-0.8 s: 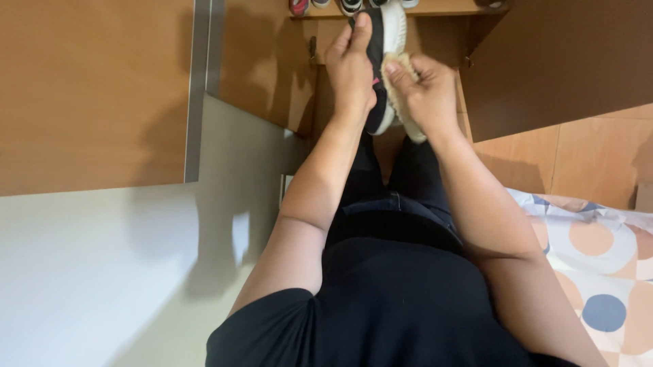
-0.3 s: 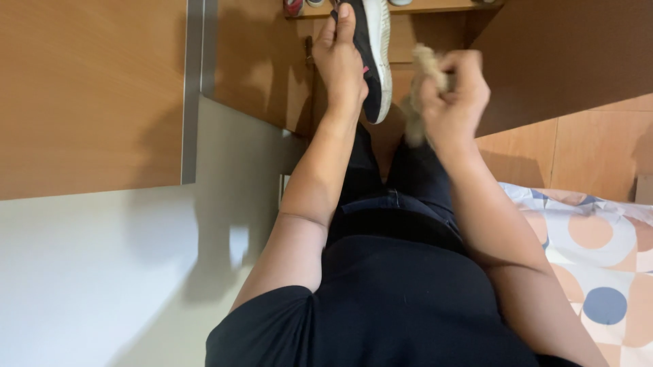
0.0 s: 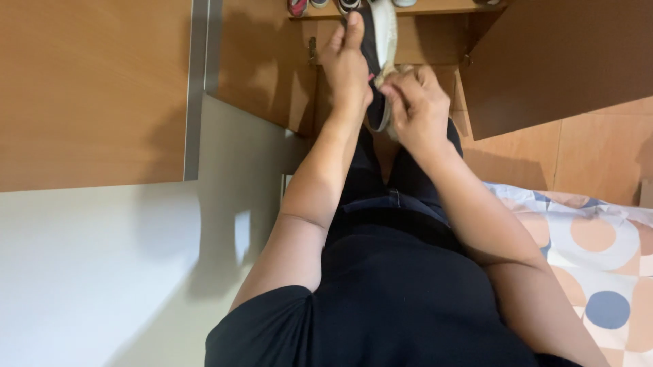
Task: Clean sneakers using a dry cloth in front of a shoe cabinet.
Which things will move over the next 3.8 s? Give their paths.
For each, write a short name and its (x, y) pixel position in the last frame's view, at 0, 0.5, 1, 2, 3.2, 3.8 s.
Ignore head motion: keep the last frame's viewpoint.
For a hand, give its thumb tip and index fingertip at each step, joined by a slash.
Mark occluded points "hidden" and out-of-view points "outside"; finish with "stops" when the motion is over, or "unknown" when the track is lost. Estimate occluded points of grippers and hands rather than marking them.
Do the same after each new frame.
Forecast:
black sneaker with white sole and pink accents: (379, 61) (369, 56) (378, 50) (429, 51) (439, 29) (425, 22)
beige cleaning cloth: (394, 90) (383, 105) (394, 86) (451, 95) (468, 71) (487, 60)
left hand: (351, 16)/(366, 18) (337, 17)/(351, 18) (348, 14)/(363, 15) (360, 44)/(401, 45) (434, 62)/(432, 50) (426, 45)/(424, 48)
right hand: (386, 89)/(389, 80) (380, 100)/(385, 97) (391, 80)/(396, 78) (498, 55)/(486, 34) (516, 45)/(485, 37) (500, 51)/(503, 45)

